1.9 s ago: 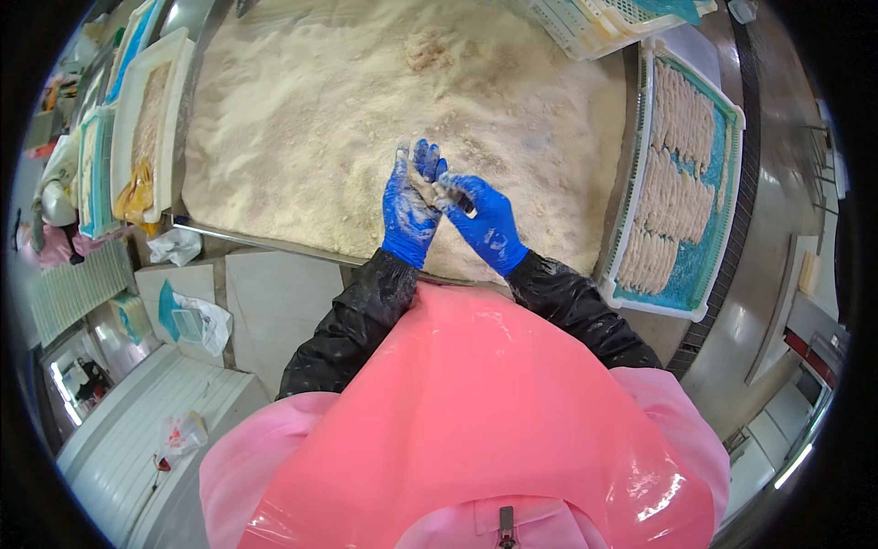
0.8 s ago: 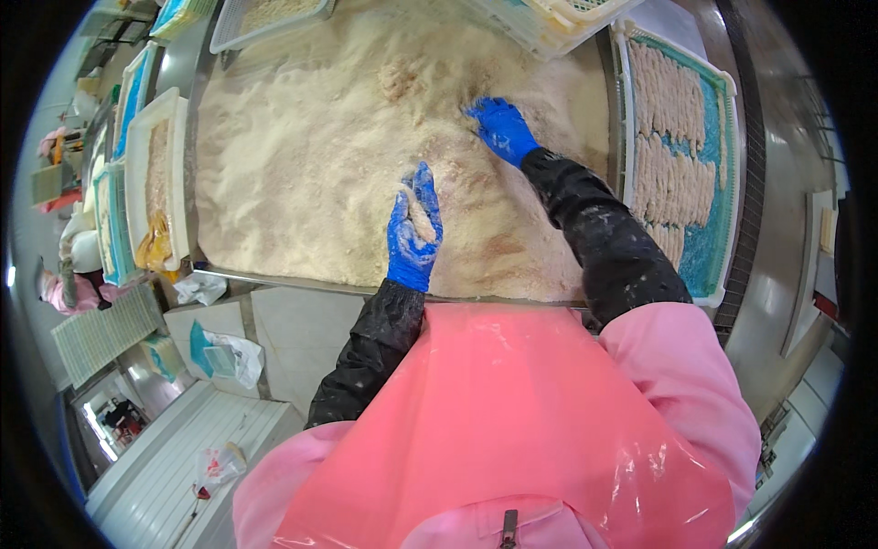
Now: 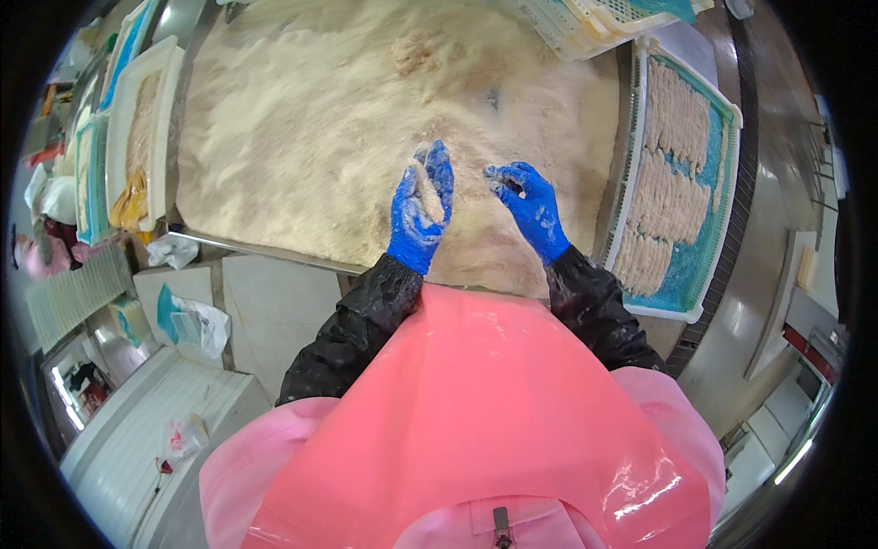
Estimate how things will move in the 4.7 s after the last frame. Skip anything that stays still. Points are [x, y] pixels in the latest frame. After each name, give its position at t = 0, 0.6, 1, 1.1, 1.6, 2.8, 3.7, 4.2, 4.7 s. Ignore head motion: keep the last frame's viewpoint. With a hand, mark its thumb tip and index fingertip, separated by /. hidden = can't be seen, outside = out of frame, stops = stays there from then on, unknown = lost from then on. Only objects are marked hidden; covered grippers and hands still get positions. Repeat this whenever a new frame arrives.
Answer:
breaded meat strip: [428, 194] [448, 197] [437, 203] [409, 197] [383, 179] [542, 194] [664, 269] stops
left hand: [411, 170]/[423, 149] [430, 168]/[446, 142] [443, 185]/[438, 158] [423, 179]/[419, 150] [363, 158]/[373, 134] [508, 187]/[513, 154] [589, 199]/[572, 160] [500, 242]/[512, 203] [389, 189]/[381, 166]
right hand: [492, 188]/[492, 176] [484, 205]/[485, 190] [427, 191]/[432, 150] [418, 170]/[421, 131] [433, 131]/[431, 120] [558, 208]/[557, 154] [676, 267]/[671, 245] [649, 237]/[646, 212] [429, 143]/[420, 119]

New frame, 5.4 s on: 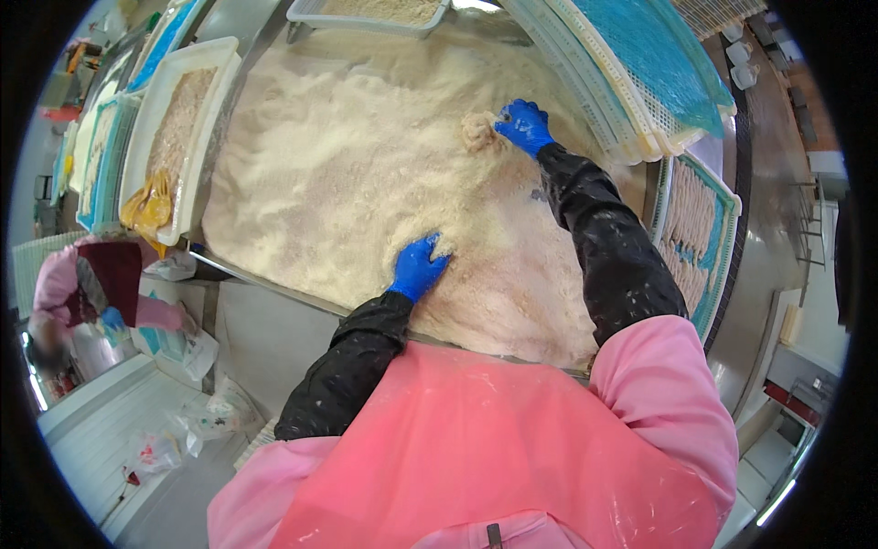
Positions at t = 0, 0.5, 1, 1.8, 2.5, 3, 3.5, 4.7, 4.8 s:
breaded meat strip: hidden hidden [465, 230] [448, 253] [430, 238] [433, 247] [461, 252] [507, 263] [529, 263]
left hand: [450, 253]/[439, 236] [443, 247]/[433, 229] [460, 205]/[473, 196] [439, 238]/[448, 225] [417, 226]/[422, 208] [419, 226]/[436, 213] [443, 226]/[458, 201] [497, 234]/[514, 208] [512, 245]/[527, 215]
right hand: [497, 122]/[502, 115] [494, 232]/[499, 219] [477, 233]/[478, 210] [502, 191]/[505, 167] [495, 175]/[498, 171] [511, 238]/[512, 221] [474, 278]/[475, 263] [560, 275]/[570, 238] [540, 263]/[539, 218]

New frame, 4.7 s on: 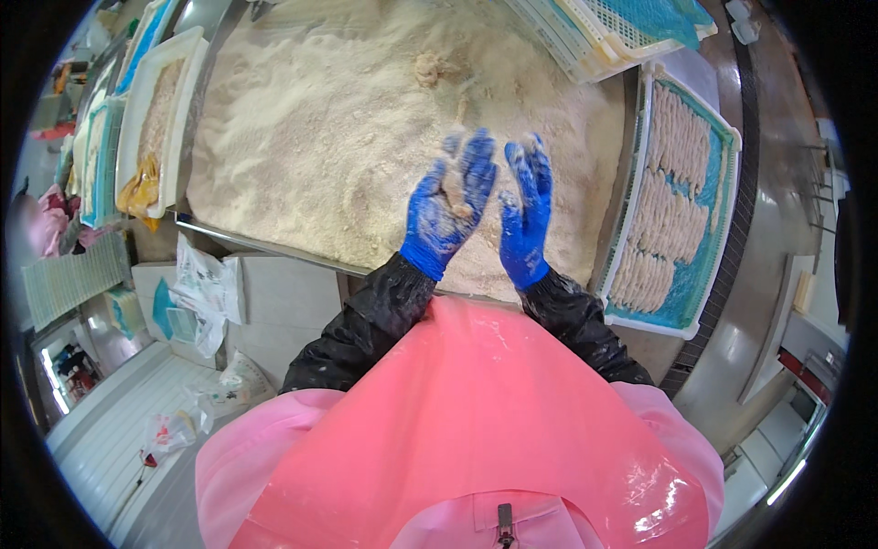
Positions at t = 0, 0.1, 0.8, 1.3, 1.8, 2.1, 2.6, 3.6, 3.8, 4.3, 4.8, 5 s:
breaded meat strip: [456, 189] [475, 186] [447, 193] [390, 186] [397, 185] [389, 190] [363, 190] [352, 204] [348, 206] [346, 211] [359, 204] [357, 205]
clump of raw meat strips: [434, 70] [434, 70] [434, 70] [434, 70] [434, 70] [409, 72] [421, 115] hidden hidden hidden hidden hidden
long raw meat strip: hidden hidden hidden hidden hidden hidden hidden [409, 136] [389, 114] [344, 118] stops
left hand: [439, 159]/[458, 132] [455, 168]/[472, 138] [425, 174]/[443, 151] [376, 168]/[394, 151] [383, 167]/[402, 151] [377, 174]/[395, 156] [350, 174]/[362, 155] [334, 191]/[340, 171] [330, 191]/[338, 171] [330, 194]/[335, 173] [342, 190]/[348, 172] [339, 190]/[346, 171]
right hand: [506, 193]/[513, 152] [481, 181]/[481, 136] [451, 199]/[453, 167] [452, 148]/[465, 136] [472, 73]/[473, 64] [430, 91]/[428, 85] [426, 171]/[418, 161] [401, 87]/[403, 83] [372, 76]/[374, 65] [414, 112]/[416, 104] [405, 79]/[401, 79] [395, 73]/[393, 67]

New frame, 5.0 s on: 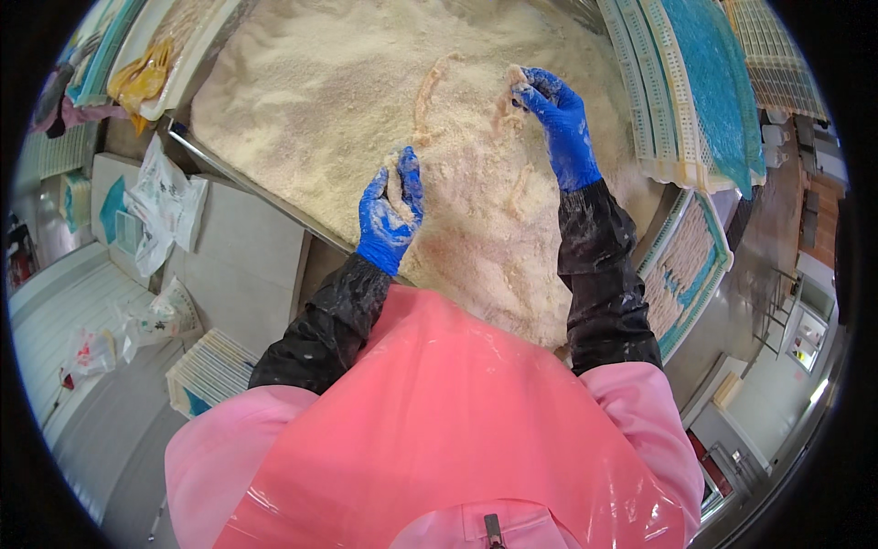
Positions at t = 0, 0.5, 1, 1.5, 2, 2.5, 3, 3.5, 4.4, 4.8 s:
breaded meat strip: [397, 194] [394, 192] [399, 192] [409, 190] [411, 189] [428, 180] [461, 197] [552, 259] [637, 367] [623, 355]
raw meat strip: [505, 104] [462, 139] stops
left hand: [384, 170]/[398, 152] [382, 171]/[396, 151] [389, 171]/[402, 153] [398, 167]/[412, 148] [403, 165]/[420, 147] [409, 159]/[432, 139] [451, 166]/[465, 142] [545, 243]/[567, 218] [654, 353]/[659, 327] [603, 311]/[603, 280]
right hand: [518, 90]/[514, 80] [523, 136]/[522, 126] [511, 162]/[510, 143] [485, 163]/[493, 143] [502, 147]/[503, 128] [476, 178]/[479, 168] [474, 226]/[474, 220] [578, 281]/[585, 236] [641, 367]/[653, 349] [636, 357]/[635, 338]

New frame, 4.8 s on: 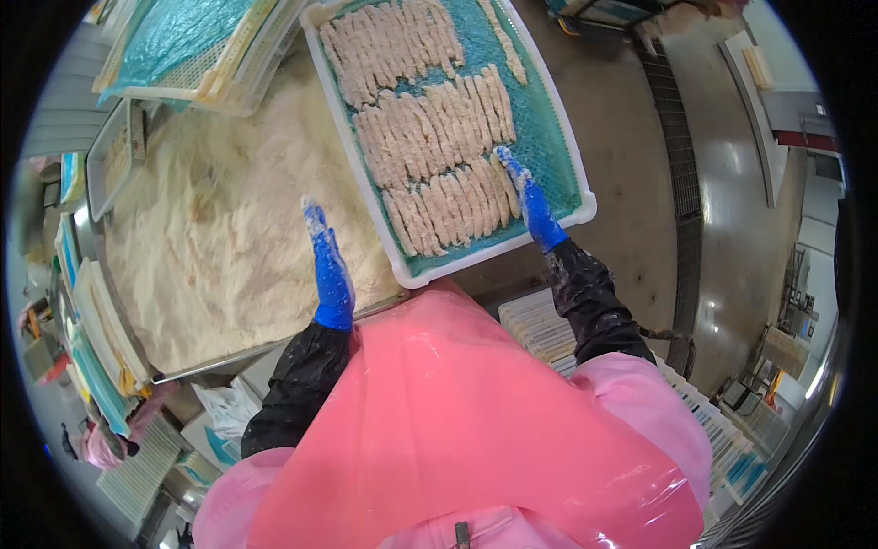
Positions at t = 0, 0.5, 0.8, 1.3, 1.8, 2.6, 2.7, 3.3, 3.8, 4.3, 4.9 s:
breaded meat strip: hidden hidden [249, 266] [234, 258] [244, 249] [279, 240] [319, 233] [519, 179] [506, 182] [490, 185] [490, 185]
small floured meat piece: [201, 210] [201, 210] [201, 210] [201, 210] [201, 210] [201, 210] [201, 210] [201, 210] [201, 210] [201, 210] [253, 211]
left hand: [318, 231]/[310, 206] [301, 290]/[289, 266] [264, 294]/[263, 283] [238, 260]/[223, 244] [238, 240]/[243, 224] [245, 253]/[276, 237] [245, 254]/[275, 240] [245, 245]/[271, 237] [259, 244]/[276, 239] [272, 278]/[277, 279] [272, 275]/[280, 280]
right hand: [519, 169]/[503, 153] [341, 243]/[317, 235] [260, 250]/[255, 239] [255, 250]/[256, 236] [251, 244]/[247, 228] [286, 240]/[285, 238] [328, 224]/[323, 221] [534, 177]/[525, 158] [462, 164]/[446, 150] [233, 221]/[222, 212] [258, 221]/[260, 211]

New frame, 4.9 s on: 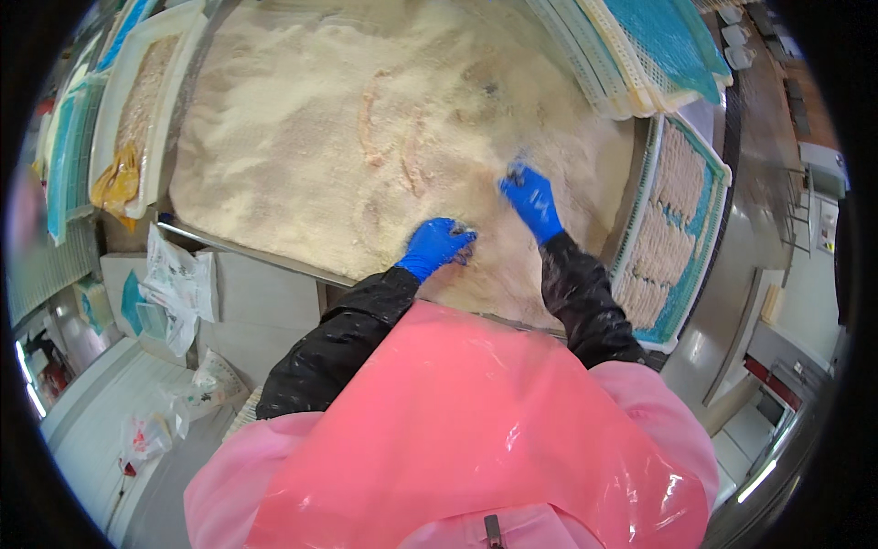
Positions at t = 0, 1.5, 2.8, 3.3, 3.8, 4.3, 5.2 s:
small floured meat piece: [513, 170] hidden [503, 221] [505, 229] [514, 250] [453, 237] [408, 200]
left hand: [474, 235]/[469, 242] [494, 231]/[491, 201] [481, 210]/[491, 189] [486, 211]/[488, 186] [493, 211]/[523, 199] [428, 209]/[451, 192] [393, 180]/[415, 173]
right hand: [504, 179]/[507, 170] [549, 238]/[549, 219] [501, 233]/[508, 214] [513, 250]/[519, 234] [512, 247]/[523, 204] [457, 209]/[453, 162] [549, 158]/[544, 141]

